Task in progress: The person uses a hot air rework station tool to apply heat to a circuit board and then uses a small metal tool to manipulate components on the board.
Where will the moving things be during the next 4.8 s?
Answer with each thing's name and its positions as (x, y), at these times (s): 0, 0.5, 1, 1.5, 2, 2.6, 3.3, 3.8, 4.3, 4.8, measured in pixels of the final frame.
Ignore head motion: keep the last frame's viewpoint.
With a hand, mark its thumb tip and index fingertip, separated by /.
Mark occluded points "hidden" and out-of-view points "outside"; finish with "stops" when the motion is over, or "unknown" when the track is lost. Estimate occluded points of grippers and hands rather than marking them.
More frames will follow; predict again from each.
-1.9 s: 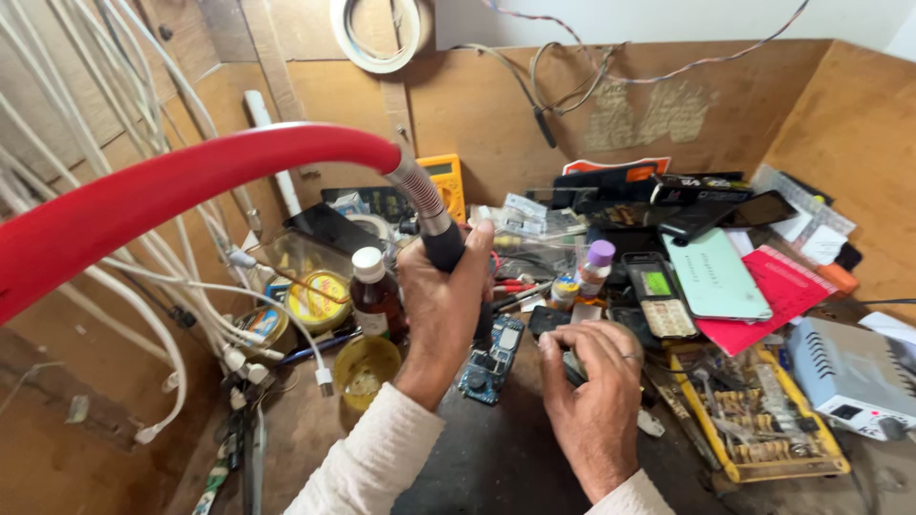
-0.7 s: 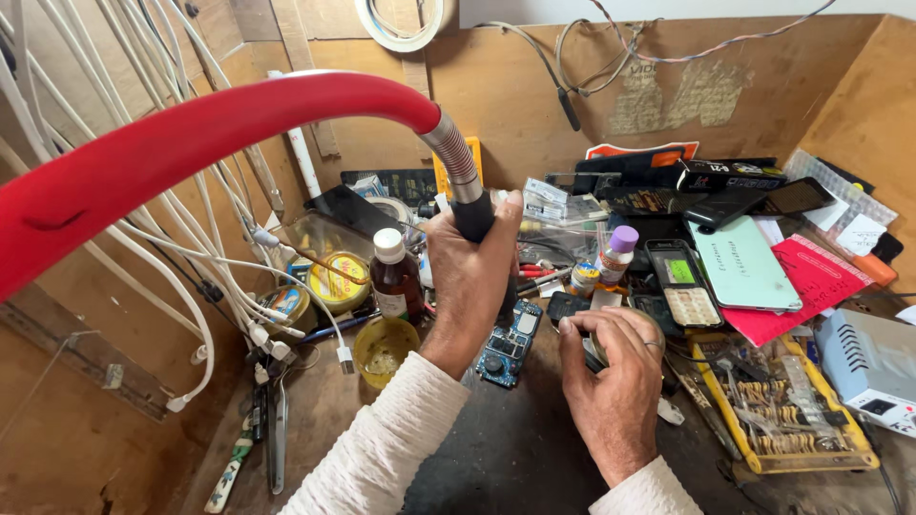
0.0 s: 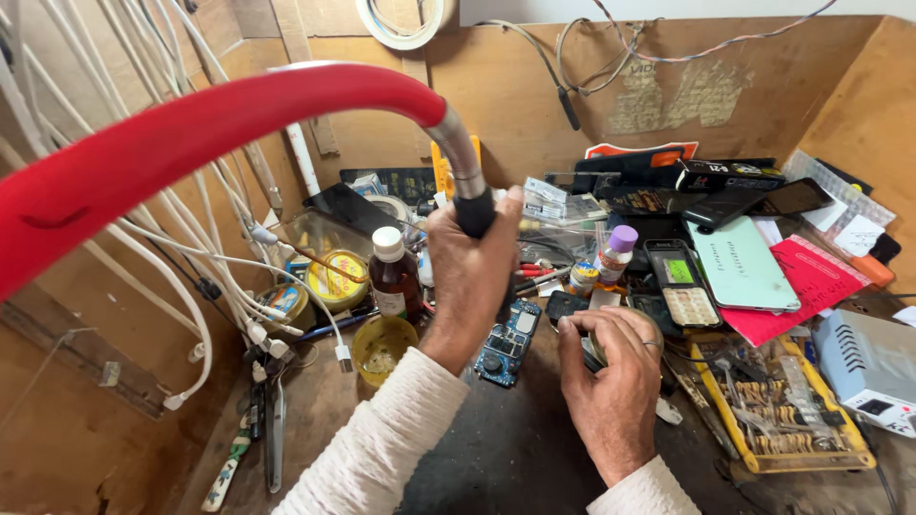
hot air gun with red hose: (474, 210) (460, 216) (467, 218) (480, 224) (476, 227) (475, 219) (480, 217) (463, 225) (488, 221) (487, 217)
left hand: (517, 192)/(515, 232) (507, 197)/(505, 237) (514, 201)/(513, 242) (528, 208)/(524, 244) (528, 209)/(523, 255) (523, 206)/(521, 242) (526, 203)/(524, 239) (511, 204)/(511, 244) (534, 206)/(529, 243) (537, 202)/(534, 238)

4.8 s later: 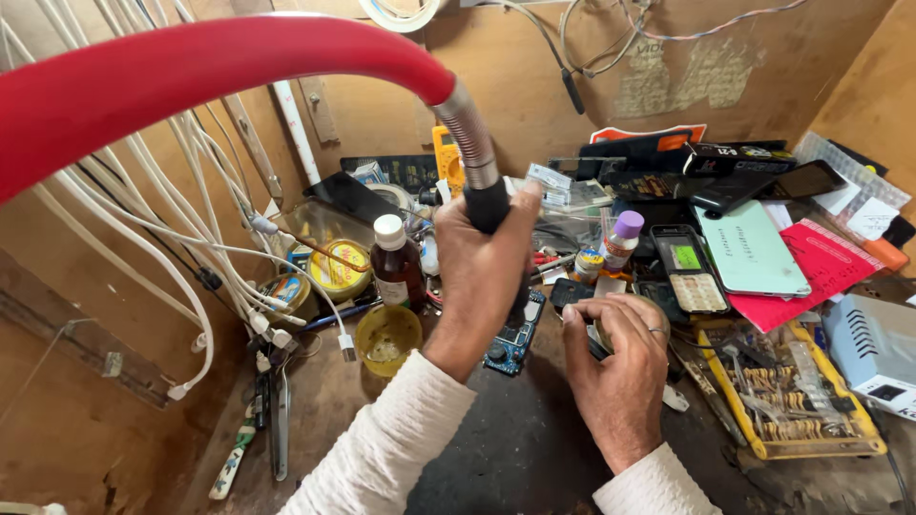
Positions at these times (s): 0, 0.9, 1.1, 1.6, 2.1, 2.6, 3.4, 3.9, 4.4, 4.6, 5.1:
hot air gun with red hose: (485, 203) (500, 222) (514, 223) (520, 209) (541, 231) (551, 207) (556, 197) (551, 199) (550, 210) (552, 202) (568, 215)
left hand: (536, 187)/(533, 225) (550, 201)/(543, 240) (564, 216)/(558, 219) (530, 242)/(512, 192) (526, 260)/(520, 209) (532, 391)/(469, 345) (450, 371)/(451, 303) (459, 362)/(452, 304) (465, 360)/(449, 302) stops
right hand: (568, 314)/(577, 313) (561, 277)/(582, 224) (483, 247)/(513, 199) (483, 222)/(508, 173) (482, 234)/(496, 197) (493, 202)/(500, 227) (500, 194)/(506, 222) (497, 205)/(506, 230) (497, 206)/(509, 236) (496, 207)/(507, 237) (508, 208)/(523, 243)

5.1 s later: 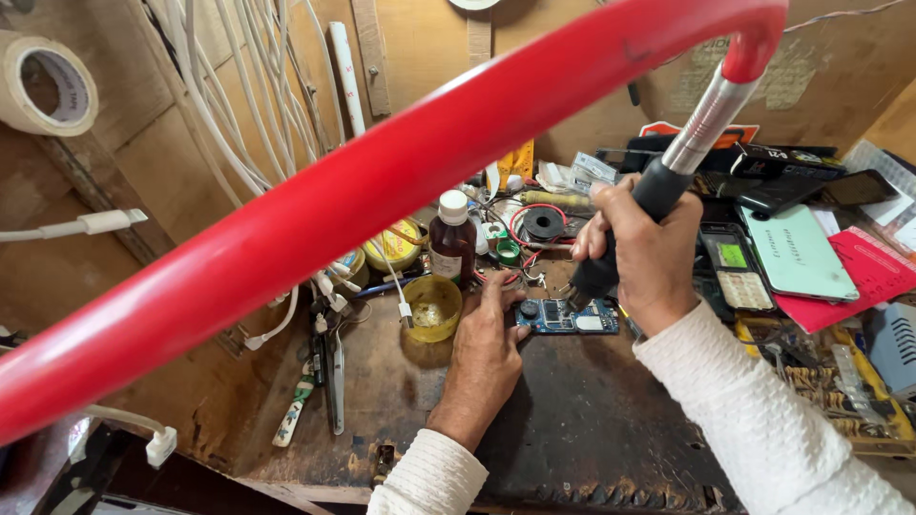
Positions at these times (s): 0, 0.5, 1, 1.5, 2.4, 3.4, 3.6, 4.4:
hot air gun with red hose: (658, 189) (649, 189) (653, 179) (662, 186) (649, 191) (655, 204) (657, 196) (659, 214)
left hand: (517, 329)/(509, 271) (521, 327)/(510, 272) (519, 327)/(512, 272) (515, 326)/(512, 269) (514, 326)/(507, 270) (516, 325)/(514, 277) (515, 328)/(509, 286) (513, 324)/(514, 313)
right hand: (595, 180)/(608, 215) (590, 186)/(604, 215) (593, 181)/(605, 210) (598, 181)/(613, 205) (594, 189)/(600, 215) (594, 187)/(592, 208) (597, 184)/(597, 208) (603, 196)/(595, 190)

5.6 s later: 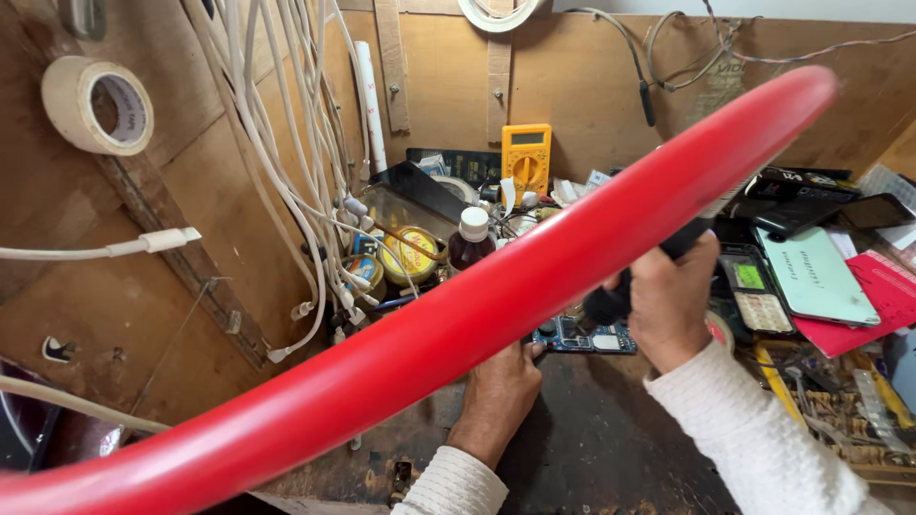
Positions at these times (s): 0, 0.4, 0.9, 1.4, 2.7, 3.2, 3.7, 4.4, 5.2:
hot air gun with red hose: (680, 239) (680, 250) (673, 236) (669, 224) (697, 232) (687, 234) (682, 233) (688, 235) (698, 237)
left hand: (533, 341)/(526, 316) (526, 348)/(525, 341) (529, 346)/(526, 334) (532, 344)/(531, 305) (532, 340)/(533, 336) (514, 352)/(512, 349) (532, 339)/(534, 331) (532, 337)/(531, 316) (532, 338)/(533, 334)
right hand: (621, 218)/(613, 227) (621, 222)/(617, 216) (609, 225)/(612, 220) (614, 211)/(602, 232) (634, 208)/(625, 217) (622, 219)/(624, 217) (626, 212)/(619, 216) (632, 219)/(625, 226) (636, 221)/(630, 218)

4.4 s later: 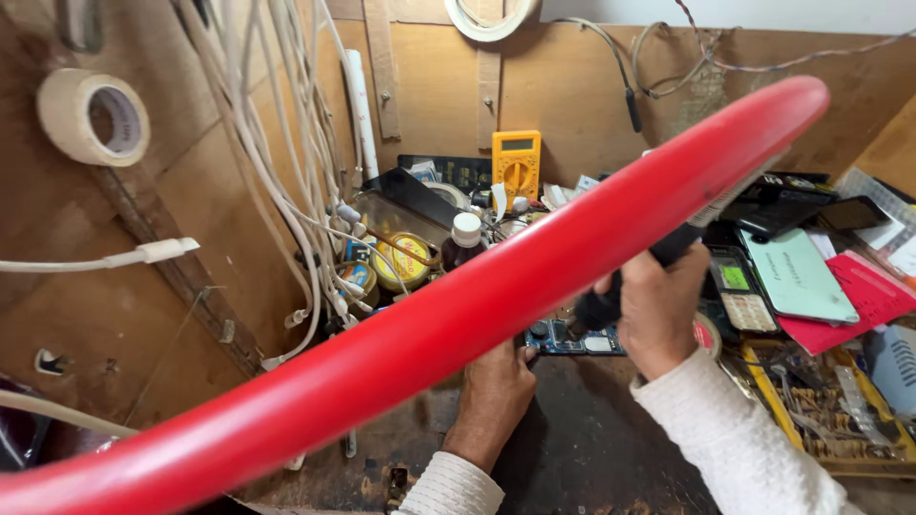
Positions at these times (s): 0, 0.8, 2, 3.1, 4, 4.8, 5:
left hand: (525, 344)/(523, 323) (525, 345)/(526, 341) (522, 352)/(521, 341) (522, 355)/(522, 343) (525, 350)/(526, 345) (528, 351)/(523, 332) (525, 351)/(524, 326)

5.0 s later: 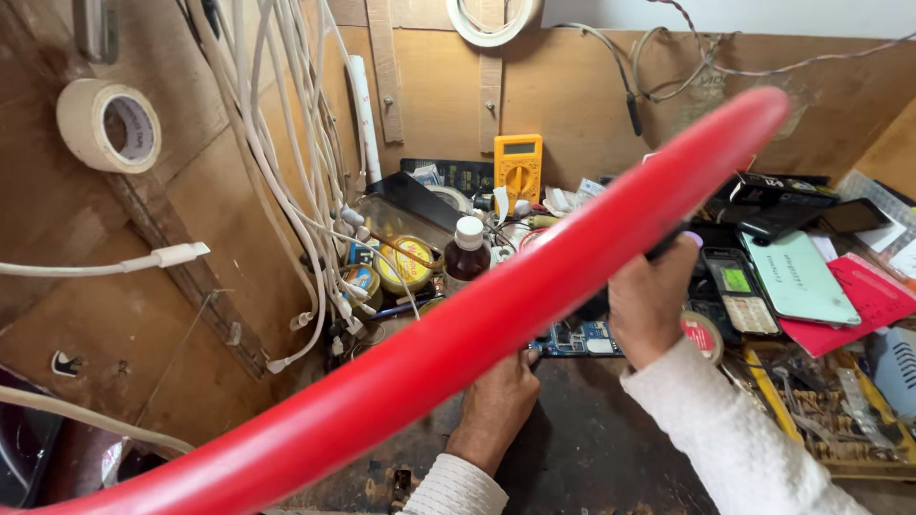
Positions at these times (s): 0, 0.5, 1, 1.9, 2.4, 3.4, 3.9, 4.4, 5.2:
hot air gun with red hose: (664, 242) (691, 240) (676, 236) (675, 230) (687, 233) (654, 228) (660, 227) (679, 237) (672, 243)
left hand: (527, 351)/(526, 327) (529, 357)/(528, 340) (525, 350)/(525, 320) (533, 348)/(523, 318) (525, 349)/(524, 333) (522, 349)/(516, 304) (528, 349)/(518, 307) (527, 345)/(524, 332) (529, 350)/(531, 348)
right hand: (612, 217)/(604, 224) (635, 216)/(626, 220) (621, 225)/(610, 228) (622, 214)/(615, 230) (638, 220)/(628, 224) (596, 218)/(591, 240) (603, 216)/(590, 232) (623, 220)/(614, 219) (610, 225)/(602, 229)

